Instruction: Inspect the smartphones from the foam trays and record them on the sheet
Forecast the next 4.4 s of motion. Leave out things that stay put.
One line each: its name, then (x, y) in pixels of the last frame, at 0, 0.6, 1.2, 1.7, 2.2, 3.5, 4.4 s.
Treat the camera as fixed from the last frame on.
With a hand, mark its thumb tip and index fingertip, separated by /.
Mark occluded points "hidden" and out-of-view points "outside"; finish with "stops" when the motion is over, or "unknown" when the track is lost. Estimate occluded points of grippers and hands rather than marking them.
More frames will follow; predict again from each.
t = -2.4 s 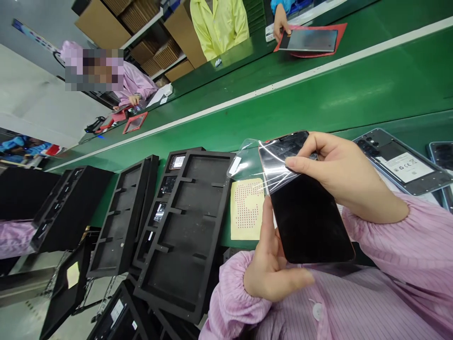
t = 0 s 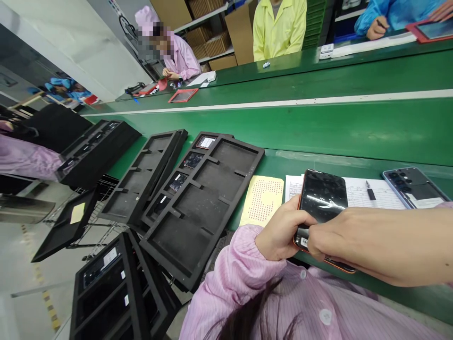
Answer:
black smartphone with orange edge: (325, 215) (317, 228) (214, 178) (220, 178) hidden (220, 178) (224, 175)
clear pen with black grip: (372, 198) (372, 198) (372, 198) (416, 201) outside (359, 211) (412, 177)
left hand: (317, 227)/(317, 205) (307, 219)/(305, 215) (218, 180)/(207, 171) (227, 181)/(214, 173) unknown
right hand: (347, 251)/(344, 265) (315, 232)/(304, 234) (376, 189)/(375, 189) (386, 193)/(378, 190) (410, 177)/(388, 187) (346, 215)/(338, 214) (358, 190)/(371, 207)

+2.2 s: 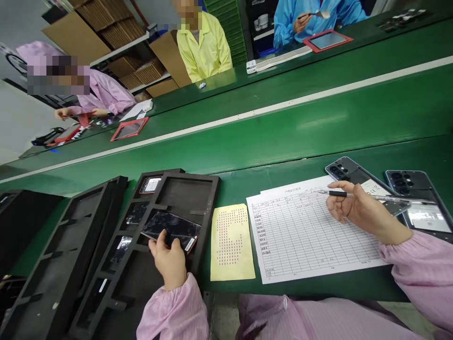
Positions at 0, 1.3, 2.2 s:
clear pen with black grip: (368, 196) (308, 247) (338, 195)
right hand: (341, 182)/(331, 191) (305, 236)/(300, 232) (309, 200)/(325, 213)

